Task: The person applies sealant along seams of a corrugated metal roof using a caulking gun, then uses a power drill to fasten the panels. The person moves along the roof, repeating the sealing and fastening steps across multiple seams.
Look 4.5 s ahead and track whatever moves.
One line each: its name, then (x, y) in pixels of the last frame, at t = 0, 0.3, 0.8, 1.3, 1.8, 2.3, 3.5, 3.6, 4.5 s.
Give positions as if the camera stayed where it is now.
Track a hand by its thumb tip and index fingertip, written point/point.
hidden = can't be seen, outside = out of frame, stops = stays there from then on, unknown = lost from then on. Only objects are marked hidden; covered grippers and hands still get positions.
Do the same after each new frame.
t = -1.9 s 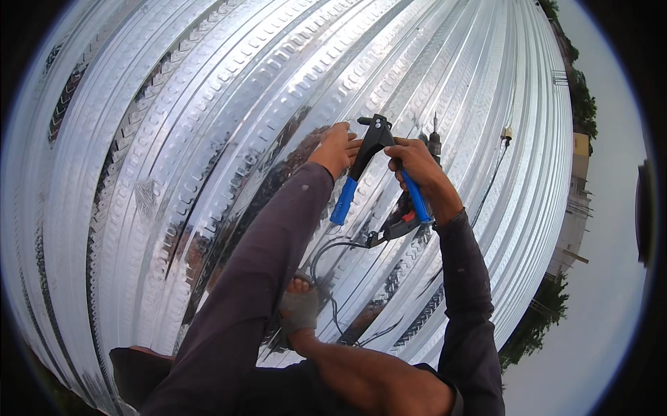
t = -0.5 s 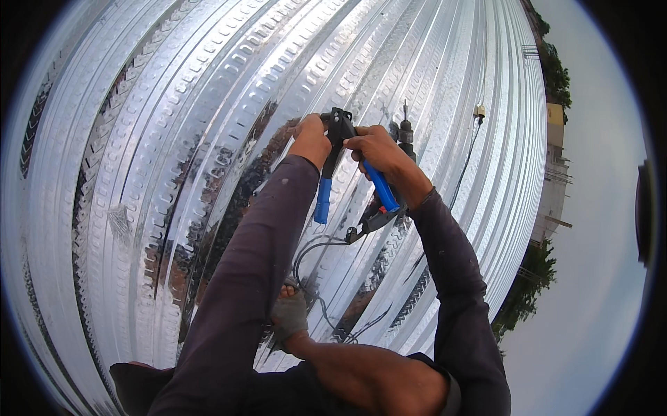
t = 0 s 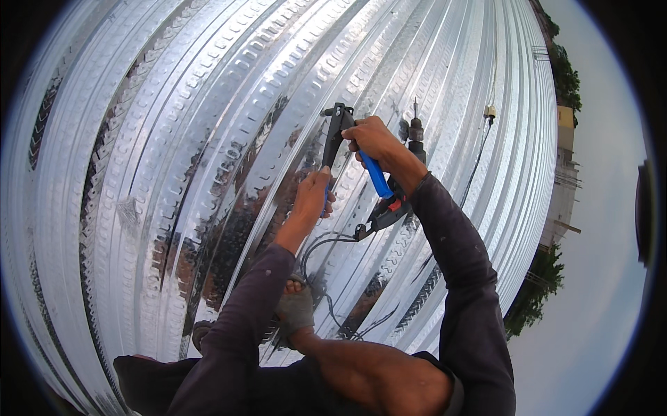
blue-handled hand rivet gun: (340, 135) (342, 137) (330, 135) (338, 134) (333, 136) (335, 132) (326, 185) (305, 198) (257, 219)
black corded power drill: (411, 172) (411, 172) (411, 172) (411, 172) (411, 172) (411, 172) (411, 172) (411, 172) (397, 164)
left hand: (326, 165)/(332, 180) (322, 165)/(326, 184) (306, 166)/(320, 184) (312, 164)/(321, 187) (309, 167)/(321, 180) (316, 165)/(321, 185) (286, 222)/(267, 230) (263, 235)/(244, 244) (228, 258)/(213, 254)
right hand: (343, 135)/(348, 144) (331, 154)/(340, 159) (305, 150)/(314, 151) (333, 141)/(347, 149) (308, 149)/(315, 158) (333, 136)/(348, 146) (333, 210)/(317, 219) (327, 219)/(307, 224) (397, 187)/(390, 187)

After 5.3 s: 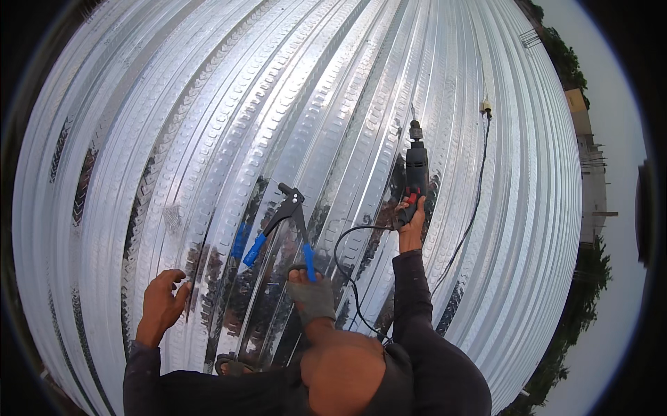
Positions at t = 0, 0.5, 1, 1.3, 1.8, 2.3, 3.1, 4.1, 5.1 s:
black corded power drill: (416, 172) (317, 178) (159, 314) outside outside outside outside outside outside
left hand: (188, 285)/(183, 277) (190, 275)/(196, 258) (113, 375)/(150, 344) outside outside outside outside outside outside
right hand: (428, 197)/(412, 192) (373, 198)/(354, 205) (171, 345)/(197, 306) outside unknown

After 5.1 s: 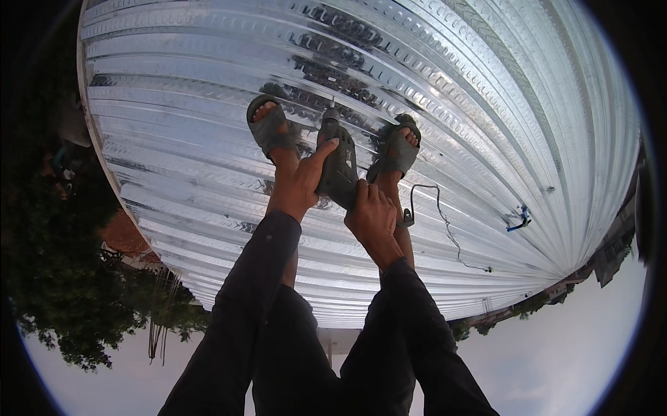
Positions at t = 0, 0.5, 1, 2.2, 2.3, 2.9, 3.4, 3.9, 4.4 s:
black corded power drill: (338, 166) (336, 154) (334, 154) (344, 144) (343, 143) (347, 176) (434, 214) (465, 292) (438, 284)
left hand: (337, 148)/(333, 145) (346, 159)/(332, 168) (342, 160)/(331, 167) (350, 141)/(346, 157) (345, 139)/(348, 153) (349, 187)/(320, 171) (438, 225)/(408, 204) (351, 156)/(332, 146) (500, 193)/(497, 187)
right hand: (355, 203)/(360, 187) (358, 204)/(363, 195) (358, 203)/(361, 194) (375, 179)/(377, 168) (375, 171)/(377, 164) (360, 210)/(363, 194) (421, 251)/(432, 239) (449, 308)/(445, 305) (431, 299)/(428, 298)

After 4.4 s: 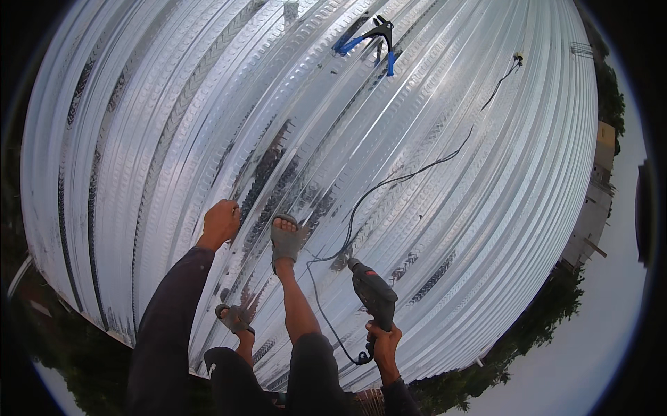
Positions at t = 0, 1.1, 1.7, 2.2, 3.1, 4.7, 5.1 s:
black corded power drill: (374, 293) (335, 333) (315, 344) (198, 393) (196, 403) (206, 366) (205, 364)
left hand: (236, 210)/(234, 209) (313, 159)/(317, 158) (163, 285)/(174, 271) (184, 348)/(185, 340) (199, 376)/(198, 372) (200, 364)/(203, 358) (200, 362)/(202, 355)
right hand: (368, 326)/(370, 323) (330, 363)/(332, 360) (315, 384)/(323, 372) outside/(212, 406) outside/(197, 411) (216, 374)/(205, 367) (215, 372)/(202, 366)

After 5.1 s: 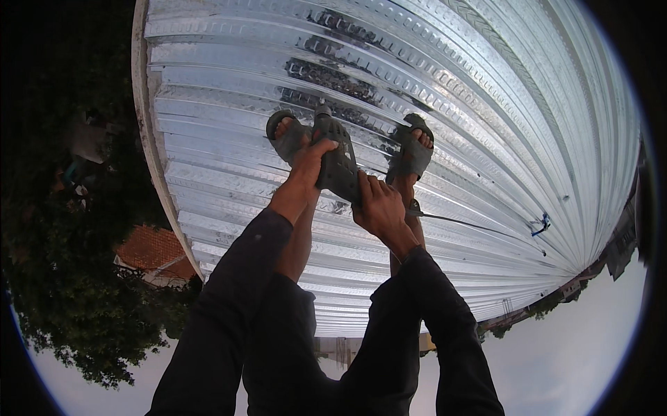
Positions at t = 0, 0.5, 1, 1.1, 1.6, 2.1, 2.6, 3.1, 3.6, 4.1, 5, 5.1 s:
black corded power drill: (337, 159) (337, 158) (339, 157) (338, 155) (335, 151) (333, 147) (345, 163) (442, 190) (495, 262) (501, 304) (520, 228) (519, 226)
left hand: (332, 143)/(328, 133) (333, 142)/(326, 131) (336, 141)/(329, 134) (341, 142)/(327, 138) (343, 142)/(317, 135) (339, 139)/(320, 133) (351, 156)/(339, 154) (449, 191)/(433, 185) (348, 195)/(334, 183) (373, 278)/(363, 260) (541, 247)/(536, 241) (534, 227)/(529, 222)
right hand: (357, 201)/(360, 169) (359, 199)/(362, 167) (359, 199)/(362, 166) (358, 198)/(363, 167) (354, 193)/(362, 182) (354, 187)/(361, 176) (368, 207)/(374, 193) (445, 241)/(458, 210) (479, 289)/(490, 277) (488, 322)/(497, 318) (510, 237)/(517, 239) (509, 234)/(517, 236)

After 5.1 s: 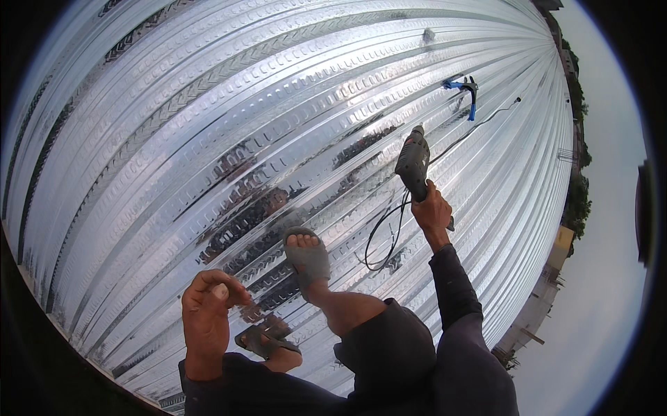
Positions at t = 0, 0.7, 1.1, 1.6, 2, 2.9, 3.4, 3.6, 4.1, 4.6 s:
black corded power drill: (413, 165) (380, 166) (375, 170) stops
small clear plastic bag of rivets: (428, 36) (428, 36) (428, 36) (428, 36) (420, 35) (373, 82) (346, 90) stops
left hand: (220, 291)/(228, 281) (289, 156)/(284, 149) (353, 115)/(352, 100) (358, 120)/(356, 106) (356, 115)/(353, 102) (349, 112)/(349, 88) (342, 116)/(338, 99) (331, 111)/(334, 95) stops
right hand: (414, 196)/(428, 179) (362, 197)/(384, 182) (400, 125)/(412, 118) (421, 51)/(430, 52) (415, 50)/(419, 46) (354, 108)/(356, 103) (459, 109)/(471, 112) (444, 109)/(453, 111) (446, 90)/(456, 96) (449, 91)/(451, 99)

